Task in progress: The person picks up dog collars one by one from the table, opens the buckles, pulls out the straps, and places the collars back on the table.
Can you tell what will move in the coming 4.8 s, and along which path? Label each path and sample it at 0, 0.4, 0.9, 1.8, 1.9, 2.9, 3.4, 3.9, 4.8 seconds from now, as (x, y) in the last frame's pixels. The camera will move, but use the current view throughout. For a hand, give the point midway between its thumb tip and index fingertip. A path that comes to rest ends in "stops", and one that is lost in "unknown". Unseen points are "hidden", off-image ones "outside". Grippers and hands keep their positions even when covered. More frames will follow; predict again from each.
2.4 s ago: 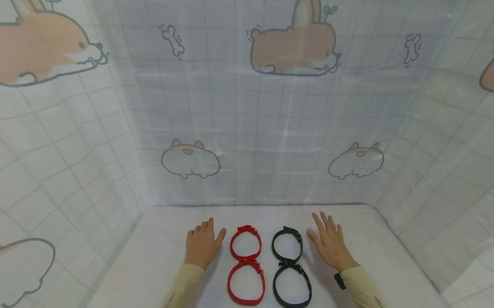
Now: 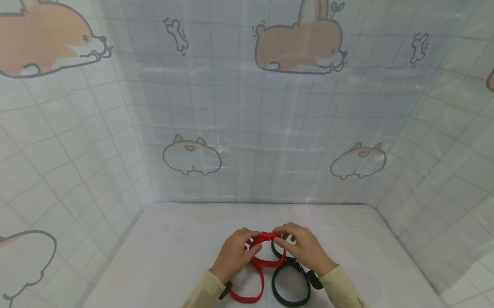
left hand: (256, 243) (263, 245) (262, 250) (257, 244) (256, 244) (263, 247) (259, 244) (265, 253) (259, 249)
right hand: (266, 240) (262, 248) (263, 250) (265, 241) (265, 241) (265, 242) (266, 243) (263, 242) (265, 250)

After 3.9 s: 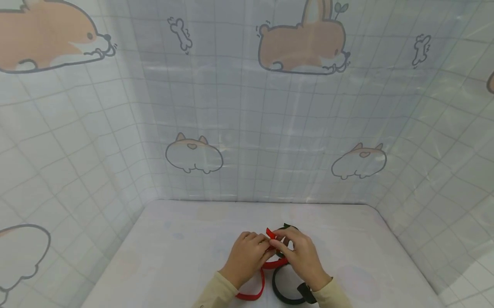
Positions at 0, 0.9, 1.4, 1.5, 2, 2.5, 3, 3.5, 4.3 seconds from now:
red dog collar: (273, 250) (271, 255) (272, 256) (272, 258) (271, 254) (271, 255) (270, 260) (270, 262) (268, 266)
left hand: (267, 251) (261, 248) (260, 249) (259, 249) (260, 247) (257, 245) (255, 246) (256, 246) (249, 237)
right hand: (265, 241) (267, 248) (268, 251) (268, 251) (267, 247) (265, 246) (266, 246) (266, 247) (268, 244)

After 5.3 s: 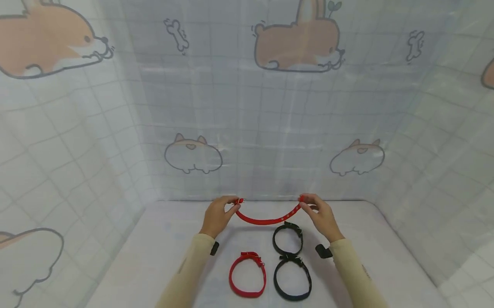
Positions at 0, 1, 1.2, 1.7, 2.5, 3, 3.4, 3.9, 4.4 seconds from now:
dark green dog collar: (288, 240) (288, 240) (288, 240) (288, 240) (290, 241) (290, 233) (288, 224) (277, 230) (272, 242)
left hand: (232, 205) (219, 209) (215, 214) (214, 211) (233, 220) (238, 221) (248, 220) (262, 221) (265, 232)
right hand: (294, 203) (305, 212) (307, 218) (306, 212) (291, 233) (288, 218) (281, 214) (271, 221) (266, 232)

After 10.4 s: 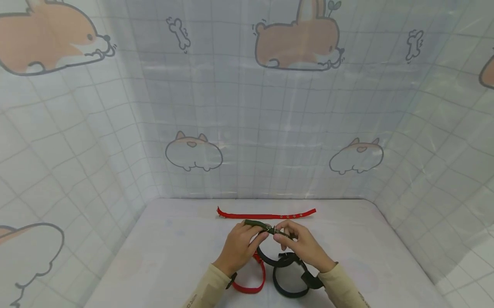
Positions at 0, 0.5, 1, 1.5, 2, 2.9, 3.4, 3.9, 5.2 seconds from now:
dark green dog collar: (274, 243) (274, 244) (275, 245) (274, 247) (271, 246) (273, 248) (271, 250) (268, 234) (269, 229)
left hand: (261, 236) (263, 237) (261, 237) (262, 238) (260, 235) (261, 233) (254, 228) (248, 221) (224, 216)
right hand: (269, 236) (270, 239) (271, 238) (269, 238) (268, 235) (268, 236) (275, 231) (283, 219) (303, 217)

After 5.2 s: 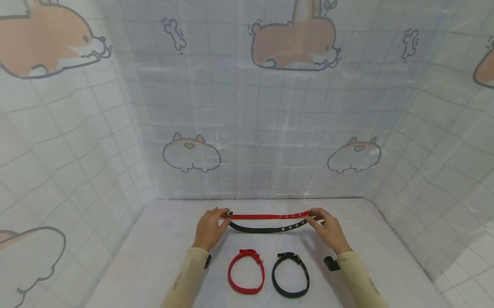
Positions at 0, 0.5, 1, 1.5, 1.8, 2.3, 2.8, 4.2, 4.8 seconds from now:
red dog collar: (246, 271) (246, 271) (246, 271) (246, 271) (246, 271) (245, 270) (241, 257) (263, 254) (264, 255)
left hand: (222, 217) (211, 223) (208, 224) (222, 223) (239, 252) (239, 255) (237, 240) (259, 242) (259, 247)
right hand: (302, 217) (310, 229) (313, 229) (309, 223) (305, 224) (300, 225) (288, 228) (261, 244) (259, 247)

